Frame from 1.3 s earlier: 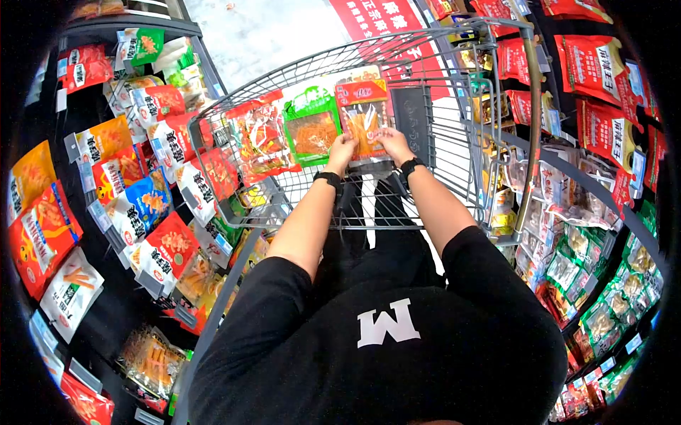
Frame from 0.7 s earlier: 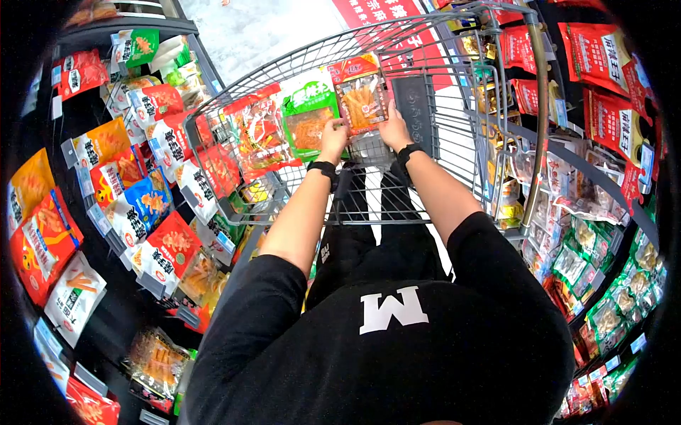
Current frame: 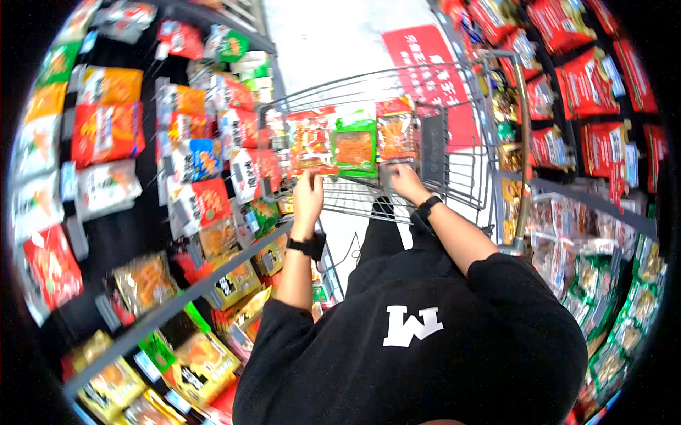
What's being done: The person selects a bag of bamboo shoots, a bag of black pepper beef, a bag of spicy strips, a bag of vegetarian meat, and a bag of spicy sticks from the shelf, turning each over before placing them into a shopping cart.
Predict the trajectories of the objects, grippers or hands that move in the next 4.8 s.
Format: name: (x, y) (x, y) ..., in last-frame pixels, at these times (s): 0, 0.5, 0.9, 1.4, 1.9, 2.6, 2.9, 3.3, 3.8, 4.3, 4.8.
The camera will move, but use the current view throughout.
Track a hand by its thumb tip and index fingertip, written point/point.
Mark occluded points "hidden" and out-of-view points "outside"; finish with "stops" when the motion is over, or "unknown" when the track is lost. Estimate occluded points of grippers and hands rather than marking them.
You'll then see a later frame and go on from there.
yellow bag of spicy sticks: hidden (145, 421) (145, 421) (145, 421) (145, 421) (143, 418) outside outside (167, 418) (147, 364) (127, 312)
left hand: (318, 172)/(317, 169) (365, 331)/(366, 332) (347, 314)/(351, 316) (315, 340)/(316, 337) (253, 415)/(250, 416) outside outside outside (197, 423)/(193, 422) (177, 381)/(171, 372) (168, 336)/(162, 312)
right hand: (393, 173)/(392, 167) (367, 209)/(375, 206) (339, 231)/(332, 213) (259, 288)/(246, 278) (172, 388)/(163, 383) (153, 412)/(135, 404) outside/(149, 415) outside (179, 417)/(167, 407) (162, 352)/(167, 348) (159, 307)/(163, 298)

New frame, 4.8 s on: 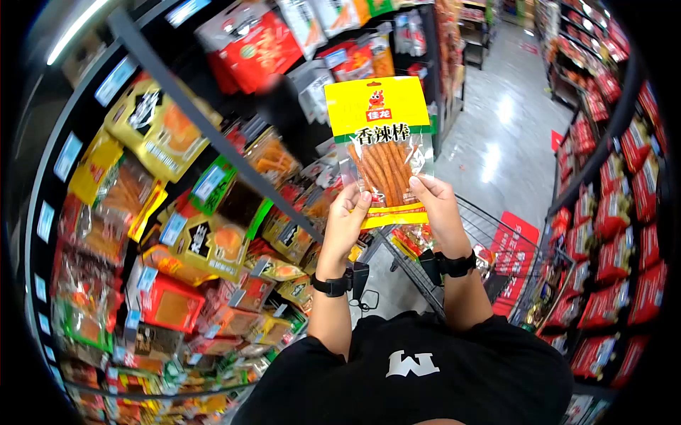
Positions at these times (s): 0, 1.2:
yellow bag of spicy sticks: (382, 151) (490, 196)
left hand: (369, 189)/(373, 180) (469, 200)/(474, 204)
right hand: (412, 177)/(402, 178) (505, 227)/(515, 223)

